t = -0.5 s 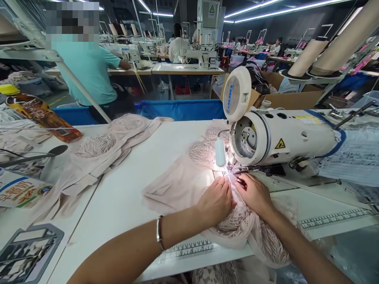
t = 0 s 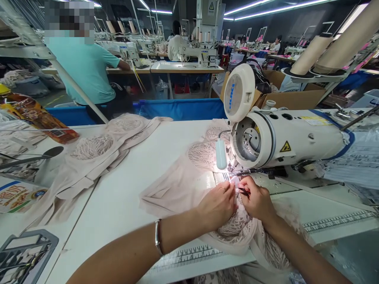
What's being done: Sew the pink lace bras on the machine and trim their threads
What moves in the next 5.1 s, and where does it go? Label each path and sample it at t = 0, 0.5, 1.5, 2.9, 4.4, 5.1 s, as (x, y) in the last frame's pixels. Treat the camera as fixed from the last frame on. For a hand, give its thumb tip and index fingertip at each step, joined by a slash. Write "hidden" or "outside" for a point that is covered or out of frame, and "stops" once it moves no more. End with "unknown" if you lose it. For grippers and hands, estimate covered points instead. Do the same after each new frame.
pink lace bra: (240, 225) (239, 225) (238, 224) (236, 224) (241, 223) (239, 208)
black thread snips: (243, 192) (240, 188) (238, 193) (236, 190) (238, 190) (253, 196)
left hand: (240, 204)/(233, 194) (236, 204)/(231, 190) (236, 203)/(235, 187) (236, 200)/(232, 180) (233, 206)/(236, 193) (235, 206)/(225, 195)
right hand: (241, 186)/(240, 189) (241, 184)/(237, 186) (241, 188)/(231, 180) (243, 189)/(230, 176) (242, 187)/(231, 177) (254, 196)/(246, 194)

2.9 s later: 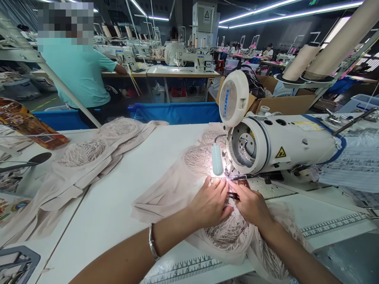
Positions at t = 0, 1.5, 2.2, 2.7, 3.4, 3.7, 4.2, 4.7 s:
pink lace bra: (234, 232) (238, 231) (236, 214) (236, 215) (236, 208) (235, 205) stops
black thread snips: (233, 196) (236, 195) (251, 201) (251, 204) (241, 196) (243, 196) (242, 194) (255, 202)
left hand: (233, 206)/(229, 185) (231, 212)/(233, 198) (233, 213)/(222, 200) (231, 208)/(228, 203) (234, 210)/(226, 201) (235, 211)/(222, 202) (234, 206)/(224, 196) (234, 206)/(226, 194)
right hand: (240, 194)/(227, 181) (239, 192)/(228, 182) (251, 201)/(244, 199) (251, 201)/(238, 189) (247, 197)/(229, 183) (248, 195)/(229, 185) (248, 192)/(226, 186) (255, 199)/(247, 195)

